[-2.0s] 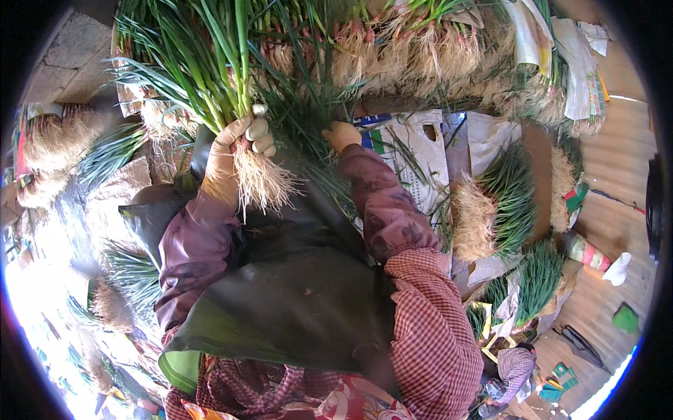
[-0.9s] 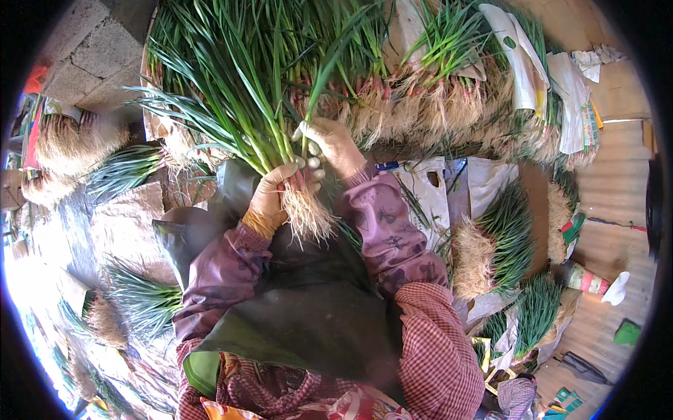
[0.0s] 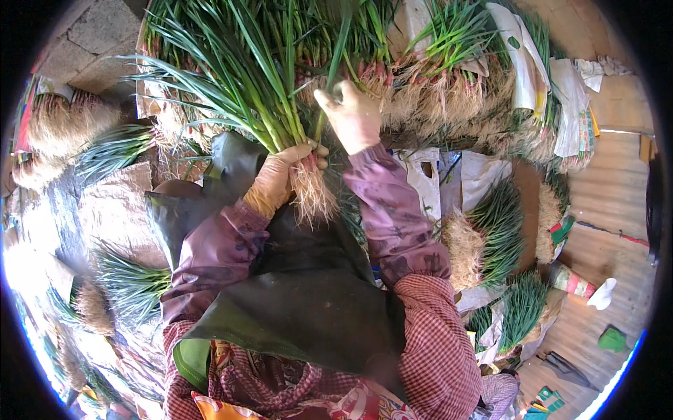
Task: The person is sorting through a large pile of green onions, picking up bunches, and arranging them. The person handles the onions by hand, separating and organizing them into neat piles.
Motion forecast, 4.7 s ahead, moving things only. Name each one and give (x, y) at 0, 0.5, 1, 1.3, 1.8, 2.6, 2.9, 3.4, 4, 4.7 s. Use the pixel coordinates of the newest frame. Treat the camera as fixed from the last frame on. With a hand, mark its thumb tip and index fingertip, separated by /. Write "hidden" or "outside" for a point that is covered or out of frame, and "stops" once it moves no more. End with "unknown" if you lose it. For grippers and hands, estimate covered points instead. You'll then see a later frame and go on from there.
large bunch of green onions: (265, 113) (263, 105) (252, 93) (265, 107) (259, 102) (238, 89) (244, 83) (232, 89) (261, 87) (266, 91)
single green onion: hidden hidden hidden (338, 68) (334, 89) hidden hidden hidden hidden hidden
handful of green onions: hidden hidden hidden hidden hidden (369, 27) (372, 14) (320, 21) (316, 27) (316, 27)
single green onion: hidden hidden hidden hidden hidden hidden hidden hidden (395, 39) (362, 66)
left hand: (306, 145)/(313, 142) (301, 139)/(308, 139) (284, 131)/(304, 115) (312, 146)/(318, 139) (294, 150)/(302, 144) (285, 132)/(292, 125) (287, 132)/(294, 124) (275, 129)/(282, 119) (316, 130)/(323, 119) (311, 139)/(323, 135)
right hand: (324, 95)/(337, 99) (347, 106)/(344, 119) (372, 82)/(374, 81) (345, 108)/(344, 110) (347, 179)/(348, 174) (414, 39)/(420, 46) (353, 34)/(375, 46) (345, 35)/(365, 40) (379, 52)/(377, 58) (353, 160)/(350, 155)

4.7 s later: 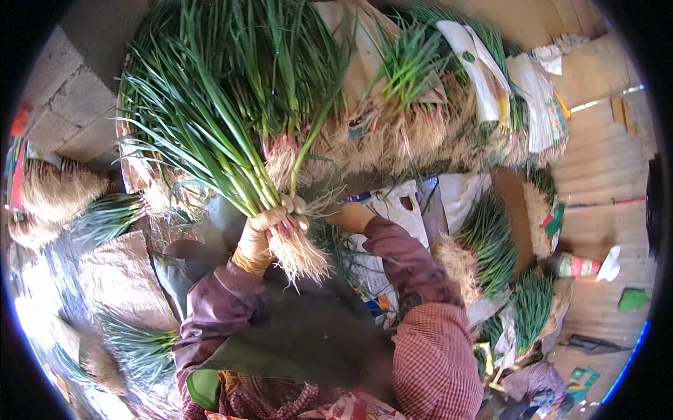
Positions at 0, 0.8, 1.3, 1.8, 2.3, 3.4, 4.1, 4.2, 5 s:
large bunch of green onions: (233, 173) (227, 168) (239, 163) (219, 167) (215, 167) (208, 187) (228, 175) (226, 175) (227, 187)
thick green onion: hidden (295, 76) (280, 131) (265, 142) (260, 147) (228, 165) (248, 151) (246, 151) hidden
single green onion: hidden hidden hidden hidden hidden (293, 138) (284, 136) (278, 136) hidden
left hand: (280, 211)/(290, 204) (272, 204)/(282, 195) (287, 192)/(287, 187) (252, 197)/(264, 190) (243, 202)/(253, 192) (249, 220)/(254, 203) (251, 218)/(264, 205) (252, 218)/(264, 205) (266, 228)/(276, 210)
right hand: (327, 213)/(324, 208) (302, 108)/(314, 111) (287, 166)/(300, 168) (316, 202)/(315, 188) (323, 138)/(321, 145) (287, 157)/(284, 168) (279, 173)/(267, 174) (274, 170)/(263, 173) (314, 138)/(297, 141)

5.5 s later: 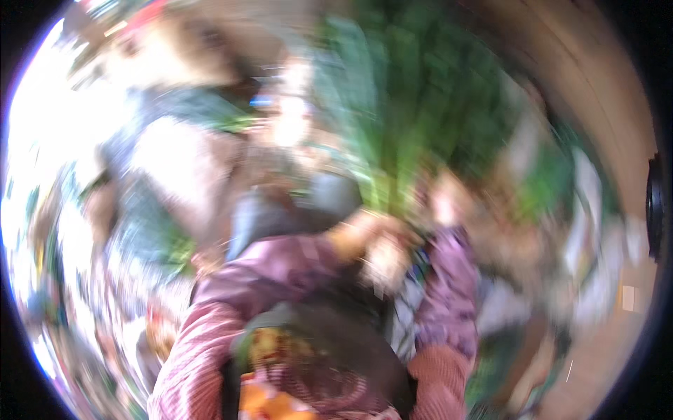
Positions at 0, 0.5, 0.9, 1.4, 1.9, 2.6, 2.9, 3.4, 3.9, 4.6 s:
large bunch of green onions: (391, 163) (415, 158) (400, 167) (394, 186) (390, 178) (391, 185) (390, 184) (396, 189) (387, 180) (395, 173)
thin green onion: hidden hidden hidden hidden (444, 170) (529, 203) (528, 197) hidden hidden hidden
single green onion: hidden hidden hidden hidden hidden hidden (445, 148) (439, 177) (436, 186) (431, 184)
left hand: (402, 233)/(414, 239) (422, 236)/(422, 236) (397, 244)/(404, 250) (393, 232)/(403, 230) (390, 227)/(400, 224) (395, 240)/(408, 233) (399, 232)/(409, 228) (401, 237)/(410, 235) (387, 225)/(397, 226) (391, 225)/(407, 213)
right hand: (436, 178)/(448, 179) (431, 213)/(432, 210) (452, 244)/(448, 239) (396, 240)/(402, 243) (422, 198)/(424, 205) (525, 209)/(520, 206) (448, 166)/(458, 175) (421, 199)/(421, 195) (412, 215)/(404, 225) (435, 202)/(442, 210)

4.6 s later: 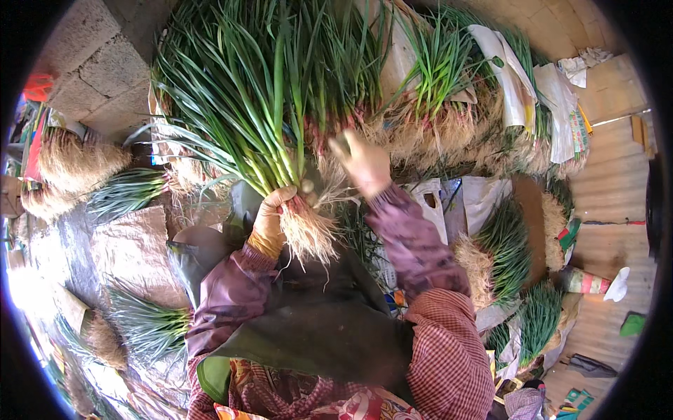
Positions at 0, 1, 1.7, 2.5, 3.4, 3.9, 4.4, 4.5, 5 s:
large bunch of green onions: (265, 145) (258, 150) (247, 159) (266, 145) (263, 147) (274, 146) (268, 147) stops
single green onion: hidden (309, 109) (294, 115) hidden hidden hidden hidden hidden hidden
single green onion: hidden hidden hidden hidden (346, 89) (324, 117) (316, 127) (315, 129) (314, 135)
left hand: (290, 192)/(303, 171) (283, 192)/(295, 184) (268, 208)/(282, 198) (298, 187)/(307, 181) (281, 188)/(304, 164) (306, 190)/(314, 182) (286, 188)/(304, 178) (287, 188)/(306, 178) (283, 195)/(301, 184)
right hand: (333, 142)/(346, 144) (300, 138)/(310, 145) (345, 214)/(347, 212) (328, 151)/(328, 151) (348, 130)/(358, 128) (322, 154)/(327, 157) (326, 144)/(313, 148) (326, 143)/(319, 150) (338, 152)/(339, 162)

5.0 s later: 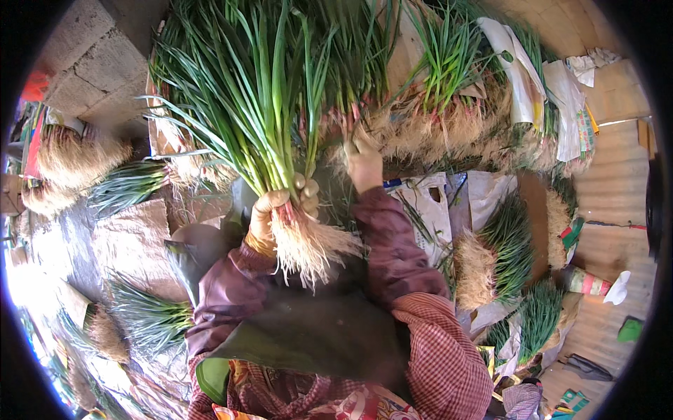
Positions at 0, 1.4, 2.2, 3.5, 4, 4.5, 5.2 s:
large bunch of green onions: (265, 147) (262, 145) (266, 144) (264, 145) (273, 146) (278, 149) (282, 148)
single green onion: hidden hidden hidden (353, 84) (344, 110) (334, 120) (331, 115)
left hand: (281, 194)/(301, 182) (286, 194)/(305, 183) (302, 186)/(317, 174) (296, 189)/(311, 169) (307, 194)/(319, 176) (315, 198)/(324, 186) (311, 199)/(323, 184)
right hand: (339, 146)/(340, 157) (323, 182)/(319, 177) (344, 108)/(354, 111) (365, 115)/(352, 122) (338, 154)/(344, 158) (339, 156)/(345, 162) (335, 140)/(324, 149)

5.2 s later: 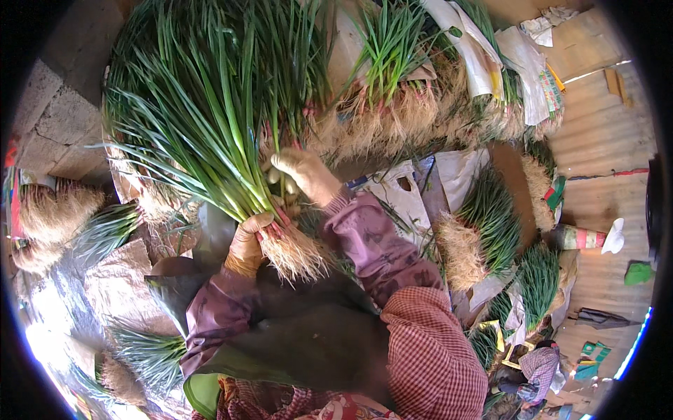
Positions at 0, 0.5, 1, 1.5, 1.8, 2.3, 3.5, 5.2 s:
large bunch of green onions: (231, 173) (226, 173) (231, 172) (229, 176) (233, 176) (224, 182) (231, 172) (217, 186)
single green onion: hidden (297, 99) (285, 127) hidden hidden hidden hidden hidden
single green onion: hidden hidden hidden hidden (288, 125) (258, 155) hidden hidden
left hand: (267, 218)/(278, 201) (260, 211)/(273, 188) (273, 210)/(282, 199) (270, 207)/(279, 193) (275, 211)/(281, 203) (247, 220)/(264, 202) (270, 206)/(281, 196) (240, 231)/(266, 203)
right hand: (282, 154)/(274, 165) (305, 120)/(321, 119) (281, 172)/(283, 166) (312, 175)/(320, 172) (285, 161)/(291, 160) (312, 213)/(315, 209) (289, 176)/(298, 175) (314, 189)/(299, 154)

